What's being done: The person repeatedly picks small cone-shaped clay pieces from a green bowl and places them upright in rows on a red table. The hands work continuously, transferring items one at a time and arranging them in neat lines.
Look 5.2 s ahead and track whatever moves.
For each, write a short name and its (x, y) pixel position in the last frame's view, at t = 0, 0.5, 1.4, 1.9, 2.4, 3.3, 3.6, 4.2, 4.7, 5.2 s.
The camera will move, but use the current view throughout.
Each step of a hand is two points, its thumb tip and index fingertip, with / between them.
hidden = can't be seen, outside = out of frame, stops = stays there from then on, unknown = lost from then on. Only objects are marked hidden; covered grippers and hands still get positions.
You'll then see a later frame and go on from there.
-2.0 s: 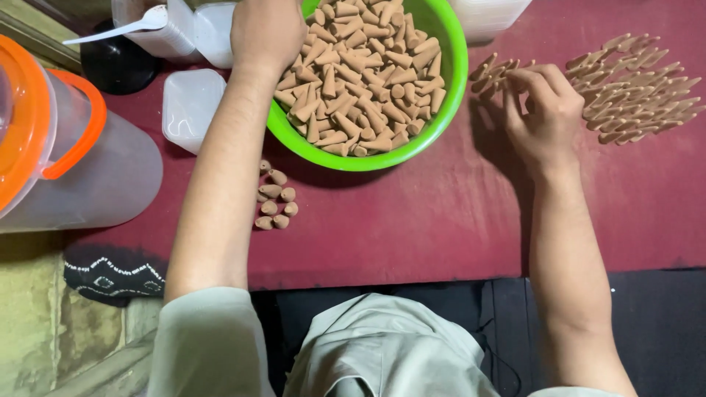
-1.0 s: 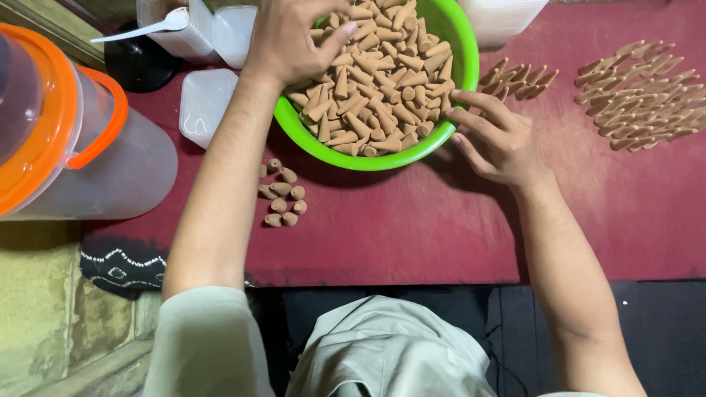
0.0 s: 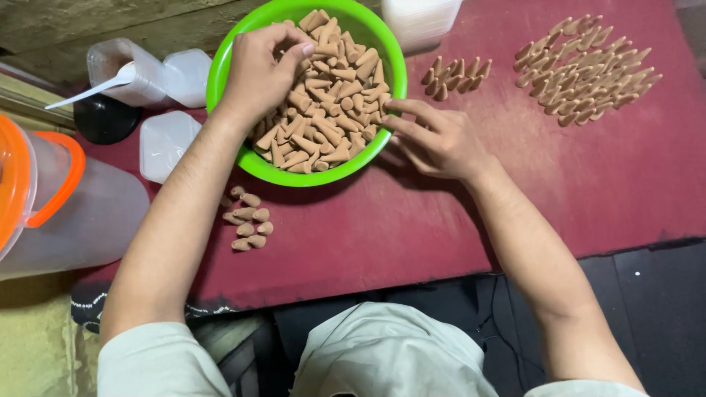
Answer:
brown clay cone: (306, 50) (436, 74) (441, 88) (443, 94) stops
brown clay cone: hidden hidden hidden hidden hidden hidden (432, 132) (520, 114) (489, 89) (484, 88)
brown clay cone: hidden hidden hidden hidden hidden hidden (401, 140) (471, 109) (472, 100) (469, 100)
left hand: (313, 48)/(314, 52) (437, 68)/(435, 67) (455, 87)/(458, 86) (292, 75)/(296, 69) (290, 103)/(295, 93) (284, 87)/(286, 74) (404, 138)/(406, 118) (481, 105)/(481, 95) (483, 97)/(484, 85) (477, 95)/(477, 84)
right hand: (392, 136)/(386, 121) (454, 123)/(445, 125) (590, 53)/(550, 65) (481, 79)/(473, 96) (330, 105)/(317, 77) (315, 80)/(304, 60) (413, 135)/(428, 114) (513, 122)/(529, 112) (489, 95)/(492, 82) (486, 91)/(486, 79)

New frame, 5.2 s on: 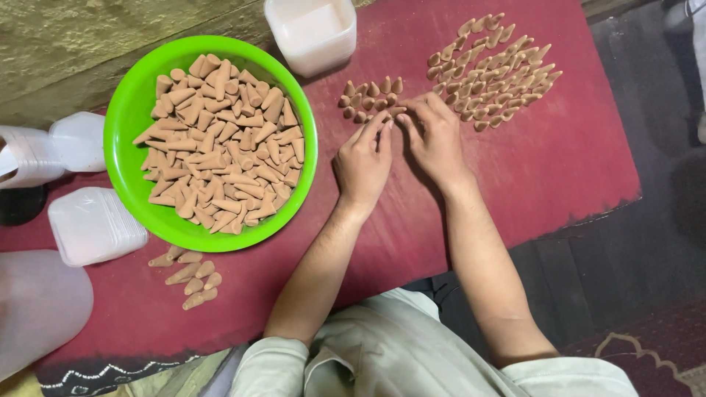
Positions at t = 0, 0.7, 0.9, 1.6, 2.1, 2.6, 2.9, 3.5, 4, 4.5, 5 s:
brown clay cone: (387, 120) (371, 119) (371, 119) (371, 119) (371, 119) (371, 119) (371, 119) (371, 119) (371, 119) (371, 119) hidden
brown clay cone: hidden hidden hidden hidden hidden hidden (325, 155) (413, 98) (412, 97) (402, 100) (402, 100)
brown clay cone: hidden hidden hidden hidden hidden hidden (282, 196) (361, 130) (363, 123) (358, 130) (358, 130)
left hand: (390, 124)/(388, 113) (395, 140)/(379, 146) (384, 189)/(369, 198) (222, 263)/(215, 261) (239, 199)/(222, 195) (236, 210)/(230, 209) (286, 197)/(286, 196) (361, 143)/(362, 141) (354, 140)/(364, 139) (341, 153)/(345, 144) (269, 166)/(265, 159)
right hand: (399, 116)/(397, 105) (405, 122)/(412, 96) (408, 118)/(411, 101) (278, 203)/(266, 195) (264, 187)/(275, 185) (279, 181)/(279, 177) (340, 159)/(330, 158) (419, 93)/(418, 108) (415, 94)/(412, 108) (423, 124)/(414, 118) (326, 177)/(312, 176)

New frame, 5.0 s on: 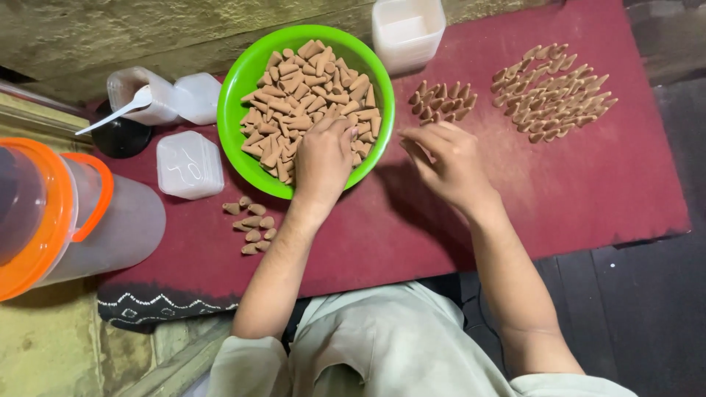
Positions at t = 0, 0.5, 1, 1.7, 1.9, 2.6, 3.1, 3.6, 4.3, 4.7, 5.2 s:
brown clay cone: hidden hidden (443, 105) (471, 125) (471, 124) hidden hidden hidden hidden hidden hidden
brown clay cone: hidden hidden (362, 119) (446, 125) (446, 122) hidden hidden hidden hidden hidden hidden
brown clay cone: hidden hidden hidden hidden hidden hidden hidden hidden (414, 125) (488, 119) (479, 110)
brown clay cone: hidden hidden hidden hidden hidden hidden hidden hidden (343, 134) (445, 130) (465, 123)
left hand: (355, 129)/(353, 125) (347, 136)/(345, 131) (366, 124)/(366, 119) (444, 139)/(448, 133) (441, 138)/(446, 131) (336, 130)/(335, 119) (333, 104)/(329, 92) (304, 105)/(309, 90) (342, 134)/(350, 126) (431, 126)/(440, 129) (449, 128)/(461, 125)
right hand: (406, 142)/(396, 137) (352, 117)/(334, 116) (445, 104)/(446, 100) (474, 131)/(470, 126) (472, 130)/(473, 124) (414, 134)/(408, 124) (356, 81)/(366, 98) (340, 138)/(342, 122) (411, 125)/(412, 111) (486, 118)/(491, 113) (486, 118)/(479, 104)

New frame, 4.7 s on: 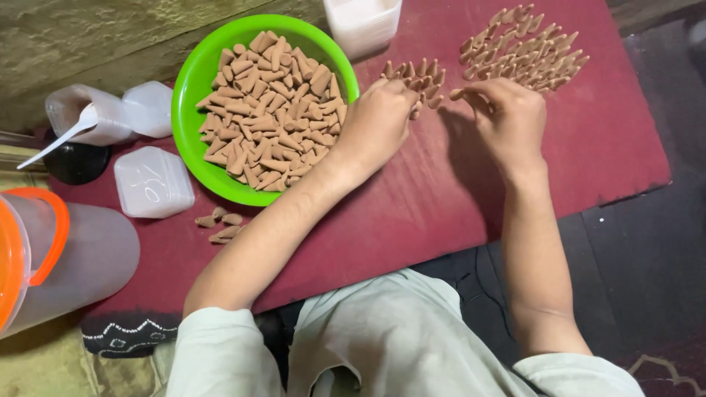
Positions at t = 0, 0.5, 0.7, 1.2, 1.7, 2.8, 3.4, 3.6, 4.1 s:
brown clay cone: (457, 95) (447, 86) (447, 83) (441, 86) (441, 86) (441, 86) hidden hidden hidden
brown clay cone: (415, 111) (437, 100) (438, 99) (426, 108) stops
brown clay cone: hidden hidden hidden hidden hidden (445, 120) (452, 97) stops
brown clay cone: hidden hidden hidden hidden hidden (341, 143) (399, 112) stops
left hand: (399, 109)/(409, 112) (420, 108)/(432, 103) (422, 107)/(434, 97) (269, 128)/(273, 118) (247, 185)/(247, 176) (337, 144)/(338, 138) (403, 121)/(407, 115) (403, 118)/(405, 113) (390, 131)/(388, 122)
right hand: (454, 94)/(459, 88) (456, 93)/(447, 79) (466, 92)/(449, 74) (430, 130)/(421, 119) (303, 154)/(294, 141) (446, 119)/(442, 117) (456, 100)/(457, 87) (461, 100)/(464, 83) (464, 101)/(466, 80)

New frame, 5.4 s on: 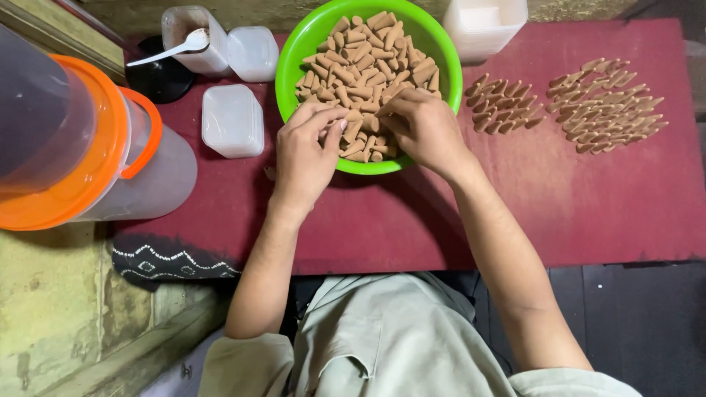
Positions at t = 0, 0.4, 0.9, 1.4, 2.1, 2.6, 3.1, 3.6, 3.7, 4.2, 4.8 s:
brown clay cone: hidden hidden hidden hidden (491, 125) (529, 140) (526, 134) (517, 133) stops
brown clay cone: hidden hidden (326, 132) (333, 135) (433, 129) (488, 102) (491, 96) (487, 100) (487, 100) hidden hidden
left hand: (343, 121)/(346, 113) (325, 122)/(325, 115) (328, 129)/(326, 122) (330, 132)/(331, 125) (429, 129)/(432, 125) (475, 116)/(476, 119) (472, 107)/(478, 115) (485, 135)/(481, 126) (467, 135)/(464, 129) (341, 104)/(350, 80) (352, 98)/(352, 90)
right hand: (386, 119)/(384, 115) (365, 135)/(363, 133) (358, 141)/(361, 137) (353, 142)/(355, 134) (495, 132)/(499, 125) (536, 147)/(547, 146) (531, 136)/(539, 137) (527, 143)/(536, 129) (526, 145)/(539, 131) (468, 157)/(471, 144) (379, 105)/(368, 103)

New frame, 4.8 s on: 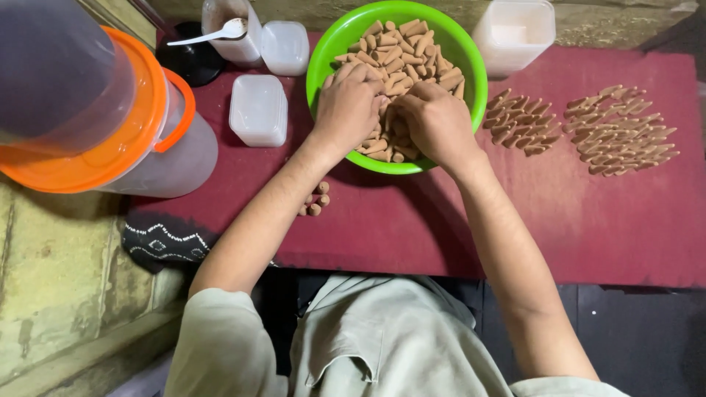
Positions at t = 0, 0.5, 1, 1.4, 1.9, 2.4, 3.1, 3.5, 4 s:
brown clay cone: hidden hidden (507, 85) (601, 140) (575, 152) (570, 154) (573, 159) stops
left hand: (384, 98)/(384, 91) (390, 91)/(397, 84) (375, 101)/(371, 81) (382, 108)/(387, 94) (374, 107)/(382, 98) (377, 109)/(384, 101) (408, 98)/(405, 88) (445, 65)/(457, 57) (439, 65)/(436, 65)
right hand: (411, 108)/(400, 105) (402, 88)/(410, 91) (513, 89)/(519, 85) (604, 145)/(609, 137) (572, 163)/(570, 157) (561, 163)/(568, 149) (566, 175)/(587, 149) (534, 185)/(535, 172) (534, 184)/(532, 177)

